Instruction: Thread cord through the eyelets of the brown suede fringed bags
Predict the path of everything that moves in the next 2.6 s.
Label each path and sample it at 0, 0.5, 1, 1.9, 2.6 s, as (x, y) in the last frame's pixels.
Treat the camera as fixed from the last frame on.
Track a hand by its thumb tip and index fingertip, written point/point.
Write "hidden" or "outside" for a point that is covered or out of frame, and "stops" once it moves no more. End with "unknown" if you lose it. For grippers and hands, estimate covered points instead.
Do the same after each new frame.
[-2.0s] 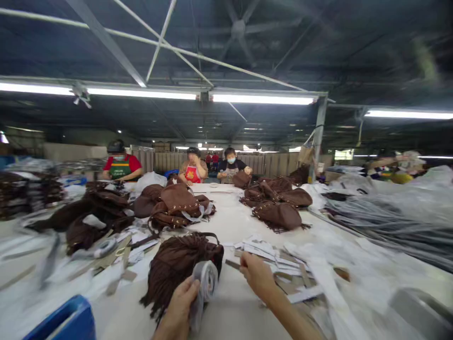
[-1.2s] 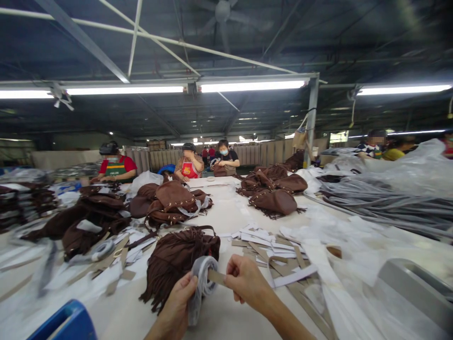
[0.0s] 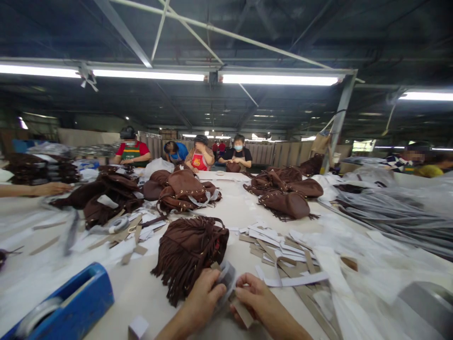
coiled strap in translucent wrap: (225, 279) (227, 278) (234, 285) stops
tan and white paper strip: (237, 304) (234, 315) (235, 291) (236, 294) (234, 296)
left hand: (221, 287)/(221, 290) (226, 293)/(224, 298) (230, 304)/(238, 297) (229, 312)/(233, 294) (227, 305)/(234, 293)
right hand: (235, 294)/(235, 289) (252, 334)/(225, 312) (243, 304)/(231, 300) (239, 303)/(241, 300) (241, 296)/(238, 306)

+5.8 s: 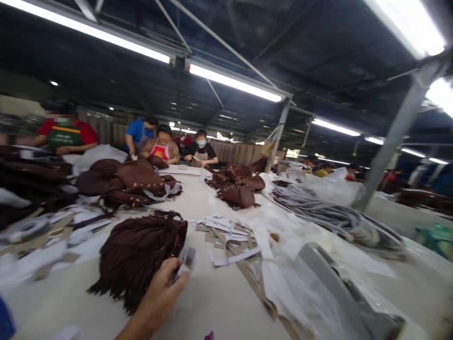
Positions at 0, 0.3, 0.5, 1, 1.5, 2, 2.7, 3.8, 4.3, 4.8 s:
brown suede fringed bag: (142, 251) (142, 251) (142, 251) (142, 251) (142, 251) (142, 251) (142, 251) (142, 251) (137, 250) (138, 242)
coiled strap in translucent wrap: (185, 262) (192, 266) (194, 267) (191, 268) (189, 267) (196, 273) (197, 272) (189, 298) hidden hidden
tan and white paper strip: (184, 267) (189, 274) (191, 277) (192, 277) (190, 274) (196, 280) (196, 278) hidden hidden hidden
left hand: (185, 271)/(186, 269) (193, 277)/(196, 276) (194, 281)/(194, 281) (194, 283)/(195, 282) (189, 273)/(192, 279) (193, 278)/(198, 283) (195, 278)/(200, 276) (182, 312)/(186, 313) (174, 269)/(169, 252) (164, 267)/(161, 248)

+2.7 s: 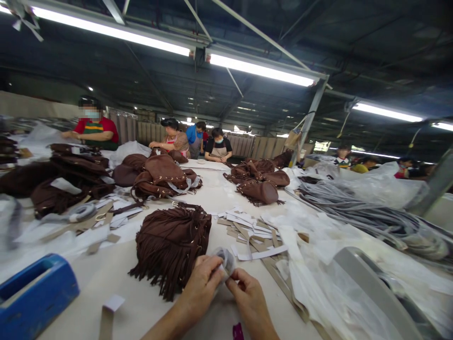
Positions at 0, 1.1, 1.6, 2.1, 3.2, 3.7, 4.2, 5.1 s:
brown suede fringed bag: (173, 244) (173, 244) (169, 236) (168, 229) (176, 213) stops
coiled strap in translucent wrap: (224, 263) (220, 289) hidden hidden (139, 264) stops
translucent white wrapping sleeve: hidden hidden hidden hidden hidden (365, 305) (365, 305) (422, 333)
left hand: (222, 269)/(226, 268) (212, 299)/(216, 300) (201, 258)/(195, 241) (191, 254)/(187, 237) (204, 240)/(205, 246) unknown

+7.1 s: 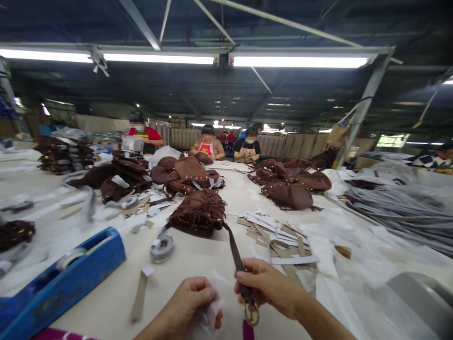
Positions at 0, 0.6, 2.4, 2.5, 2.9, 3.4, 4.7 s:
translucent white wrapping sleeve: (210, 307) (221, 291) hidden (242, 295) (235, 295) (237, 291) (245, 290)
right hand: (236, 280)/(237, 283) (230, 269)/(228, 274) (236, 261)/(227, 260) (233, 267)/(224, 263) (233, 278)/(231, 275) (236, 280)/(235, 273) (249, 263)/(253, 279)

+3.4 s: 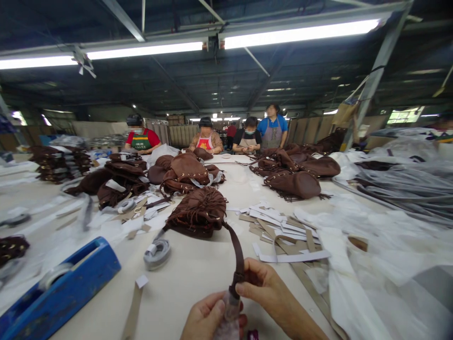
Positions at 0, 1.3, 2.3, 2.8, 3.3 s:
translucent white wrapping sleeve: (229, 317) (235, 310) (234, 307) (229, 299) (225, 292)
left hand: (227, 301)/(236, 296) (237, 274)/(235, 273) (236, 274)/(235, 271) (237, 265)/(235, 270) (234, 259)/(222, 269)
right hand: (235, 291)/(235, 281) (250, 268)/(256, 286) (239, 287)/(244, 296) (242, 287)/(244, 295) unknown

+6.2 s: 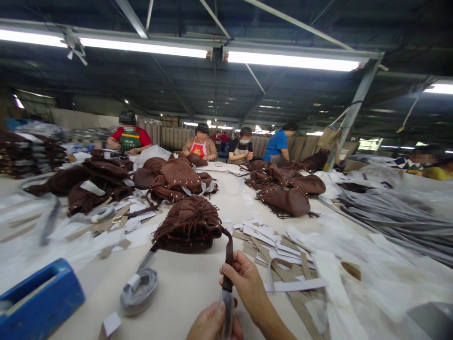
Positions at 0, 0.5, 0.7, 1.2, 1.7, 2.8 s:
translucent white wrapping sleeve: hidden (223, 310) (221, 311) (217, 320) (215, 327) (222, 308)
right hand: (221, 262)/(226, 266) (219, 265)/(226, 268) (218, 266)/(225, 269) (216, 280)/(219, 280) (227, 296)/(224, 298) (232, 282)/(233, 287)

